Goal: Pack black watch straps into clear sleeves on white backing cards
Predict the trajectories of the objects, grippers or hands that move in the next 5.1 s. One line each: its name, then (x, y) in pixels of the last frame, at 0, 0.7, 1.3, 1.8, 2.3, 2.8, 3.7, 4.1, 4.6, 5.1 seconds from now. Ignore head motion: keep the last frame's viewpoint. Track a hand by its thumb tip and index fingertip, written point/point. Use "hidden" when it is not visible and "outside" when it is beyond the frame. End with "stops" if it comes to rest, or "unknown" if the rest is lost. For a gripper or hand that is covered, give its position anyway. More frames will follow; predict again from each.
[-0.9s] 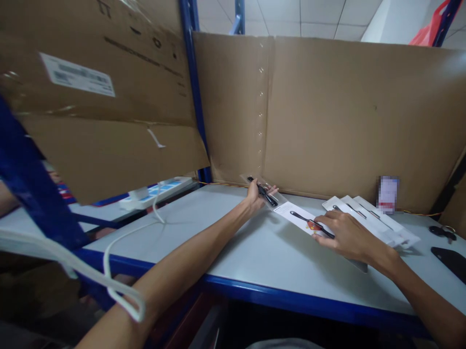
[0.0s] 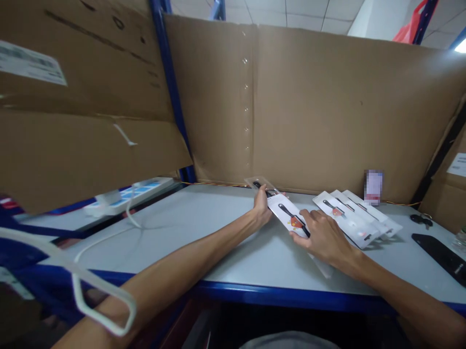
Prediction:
white printed backing card: (297, 225) (278, 211) (279, 206) (278, 202) (280, 203) (280, 203) (276, 208) (275, 211) (287, 222) (295, 222)
white and yellow carded strap package: (344, 218) (344, 218) (344, 218) (344, 218) (344, 218) (344, 218) (348, 218) (339, 219) (315, 222) (315, 221)
left hand: (266, 184)/(270, 189) (250, 178)/(260, 179) (275, 186)/(282, 188) (270, 182)/(282, 185) unknown
right hand: (294, 228)/(299, 220) (298, 218)/(312, 234) (298, 214)/(312, 230) (291, 226)/(295, 238) (289, 227)/(293, 241) (291, 228)/(296, 240) (329, 198)/(334, 206) (334, 216)/(338, 215) (308, 214)/(305, 215) (308, 206)/(300, 205)

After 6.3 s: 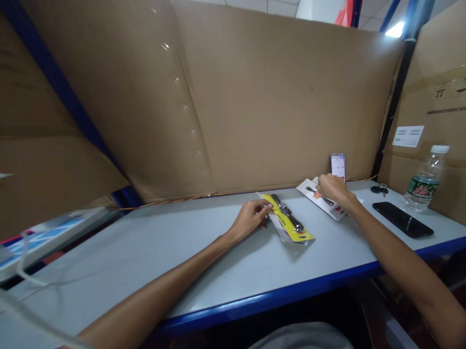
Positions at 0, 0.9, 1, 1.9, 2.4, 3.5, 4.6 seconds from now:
white printed backing card: (280, 233) (270, 223) (269, 225) hidden hidden hidden hidden
white and yellow carded strap package: (286, 217) (288, 221) (286, 222) (266, 230) (246, 231) (247, 233) (198, 234)
white and yellow carded strap package: (320, 198) (300, 205) (298, 207) (279, 215) (266, 214) (265, 215) (235, 216)
white and yellow carded strap package: (348, 197) (348, 197) (348, 197) (348, 197) (348, 197) (314, 203) (307, 223)
left hand: (274, 206)/(275, 210) (266, 208)/(269, 201) (267, 207)/(270, 202) (269, 197)/(268, 190) (267, 209)/(266, 194) (265, 213)/(268, 198) (231, 213)/(245, 199)
right hand: (320, 184)/(321, 186) (303, 202)/(297, 198) (299, 204)/(292, 201) (275, 213)/(266, 201) (272, 221)/(264, 217) (323, 199)/(318, 197) (292, 202)/(292, 205)

